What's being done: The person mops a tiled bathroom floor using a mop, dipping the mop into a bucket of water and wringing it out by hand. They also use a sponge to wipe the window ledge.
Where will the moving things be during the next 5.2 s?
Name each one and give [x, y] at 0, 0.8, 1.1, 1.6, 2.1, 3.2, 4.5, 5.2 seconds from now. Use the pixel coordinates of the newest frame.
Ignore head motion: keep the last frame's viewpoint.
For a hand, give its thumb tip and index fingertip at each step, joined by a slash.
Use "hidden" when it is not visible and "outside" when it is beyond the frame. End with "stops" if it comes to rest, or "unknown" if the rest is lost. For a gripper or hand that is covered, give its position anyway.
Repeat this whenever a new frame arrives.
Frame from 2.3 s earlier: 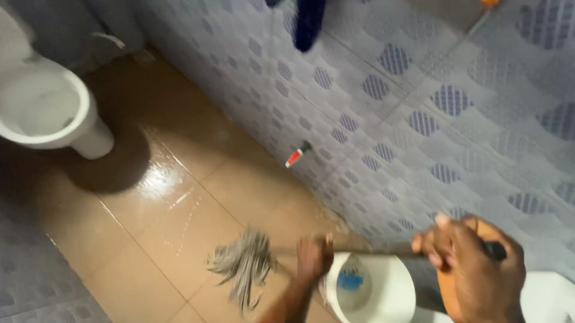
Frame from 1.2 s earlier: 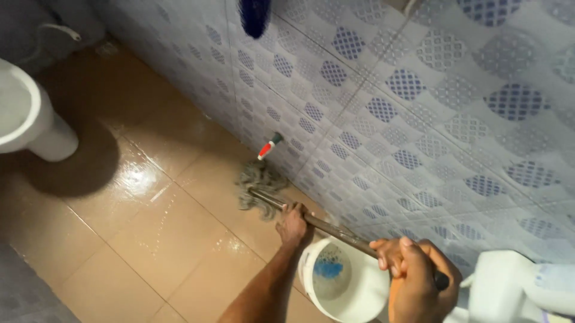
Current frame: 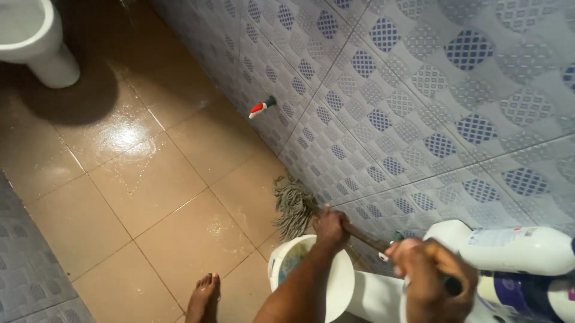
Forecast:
string mop with long dark handle: [350, 230] [305, 237] [322, 233] [231, 225] [214, 217] [173, 192] [169, 244] hidden
left hand: [349, 224]/[346, 223] [307, 217]/[302, 226] [329, 226]/[316, 232] [250, 206]/[243, 219] [241, 210]/[236, 224] [210, 184]/[204, 193] [205, 237]/[202, 241] outside/[498, 304]
right hand: [410, 249]/[406, 271] [348, 252]/[365, 283] [425, 219]/[430, 255] [265, 232]/[258, 259] [208, 172]/[214, 204] [146, 152]/[157, 183] [131, 219]/[140, 208] unknown

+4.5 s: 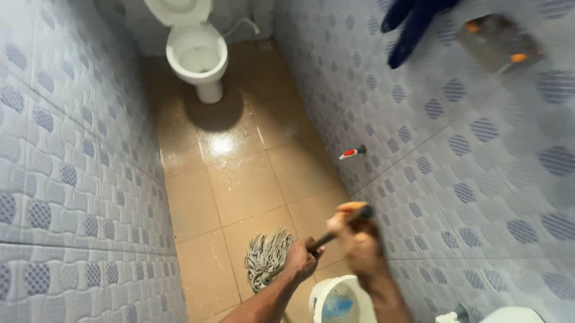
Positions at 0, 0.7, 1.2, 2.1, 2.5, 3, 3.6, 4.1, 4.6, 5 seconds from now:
string mop with long dark handle: [316, 245] outside outside outside outside outside [530, 318] [388, 293] [368, 205] [347, 202]
left hand: [322, 249]/[317, 252] outside outside outside outside outside [503, 291]/[491, 274] [404, 230]/[395, 225] [356, 209]/[353, 209] [354, 204]/[345, 209]

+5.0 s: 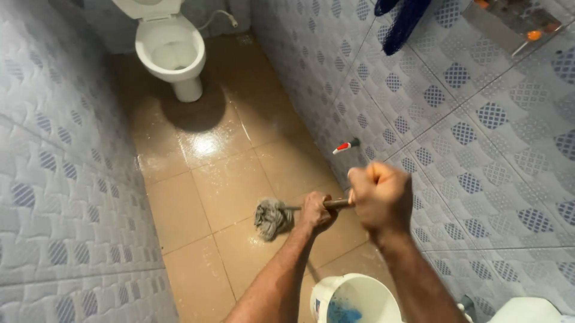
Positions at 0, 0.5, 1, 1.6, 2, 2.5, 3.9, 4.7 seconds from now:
string mop with long dark handle: [332, 205] [318, 237] [323, 236] [312, 234] [287, 218] [275, 219] [317, 232] [256, 289]
left hand: [341, 202]/[332, 207] [319, 221]/[315, 233] [331, 229]/[330, 230] [314, 217]/[309, 225] [293, 217]/[294, 219] [280, 215]/[281, 217] [328, 227]/[327, 224] [260, 272]/[254, 279]
right hand: [355, 169]/[364, 195] [358, 210]/[367, 236] [316, 209]/[334, 234] [334, 216]/[342, 246] [276, 190]/[292, 215] [324, 170]/[332, 199] [309, 210]/[316, 236] [288, 260]/[304, 286]

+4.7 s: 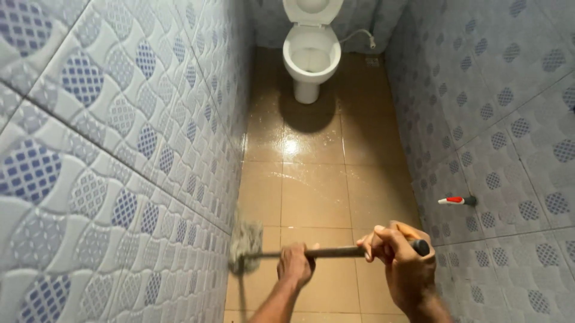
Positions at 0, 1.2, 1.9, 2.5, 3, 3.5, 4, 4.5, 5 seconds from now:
string mop with long dark handle: [319, 253] [378, 262] [499, 275] [419, 284] [414, 249] [479, 266] [406, 259] [337, 228] [477, 245]
left hand: [313, 250]/[305, 254] [362, 267]/[351, 270] [462, 276]/[461, 268] [394, 280]/[387, 283] [388, 243]/[382, 244] [452, 269]/[444, 265] [384, 265]/[377, 257] [334, 234]/[331, 234] [506, 285]/[476, 275]
right hand: [380, 226]/[389, 251] [468, 262]/[472, 280] [574, 285]/[565, 308] [518, 291]/[519, 308] [511, 260]/[506, 287] [543, 274]/[534, 295] [484, 239]/[481, 260] [351, 239]/[355, 227] outside

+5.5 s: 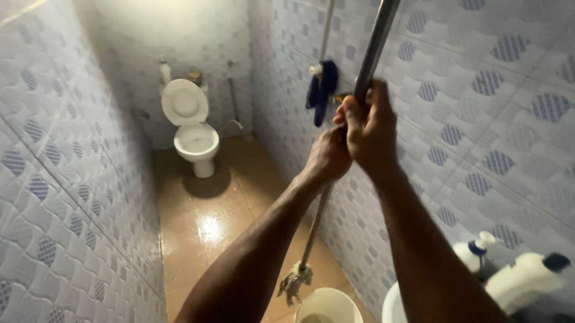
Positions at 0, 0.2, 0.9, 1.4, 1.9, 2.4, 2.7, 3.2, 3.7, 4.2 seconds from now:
string mop with long dark handle: [325, 193] [366, 207] [356, 281] [296, 236] [272, 235] [272, 235] [270, 217] [272, 160] [257, 145] [278, 133]
white plastic bucket: [328, 308] [328, 308] [328, 308] [328, 308] [326, 310] [320, 312] [314, 279] [286, 224] [280, 211] [271, 184]
left hand: [352, 139]/[355, 140] [395, 163]/[392, 171] [364, 257]/[354, 253] [330, 292]/[323, 280] [303, 301]/[294, 292] [300, 292]/[293, 286] [290, 267]/[284, 257] [269, 211]/[261, 211] [268, 167]/[257, 165] [282, 149]/[286, 149]
right hand: [348, 99]/[356, 92] [397, 121]/[401, 118] [367, 232]/[386, 216] [350, 313]/[352, 315] outside outside [336, 287]/[347, 287] [310, 235]/[314, 229] [291, 215]/[305, 214] [270, 120]/[274, 121]

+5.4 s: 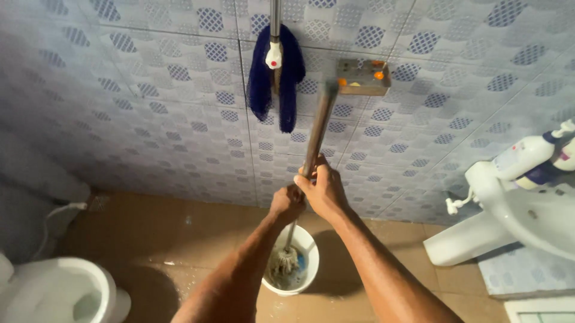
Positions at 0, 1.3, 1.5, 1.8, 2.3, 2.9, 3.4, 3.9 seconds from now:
string mop with long dark handle: [304, 184] [296, 210] [285, 232] [288, 247] outside [496, 299] [445, 245] [452, 216]
left hand: [303, 200]/[299, 197] [299, 243]/[305, 219] [300, 248]/[310, 229] [292, 278]/[295, 245] [378, 292]/[375, 272] [469, 284]/[461, 275] [435, 245]/[431, 238] [419, 220]/[413, 215]
right hand: [296, 175]/[305, 165] [300, 175]/[308, 180] [281, 209]/[283, 216] [319, 211]/[320, 226] outside [540, 298]/[537, 300] [430, 249]/[432, 261] [407, 207]/[411, 212]

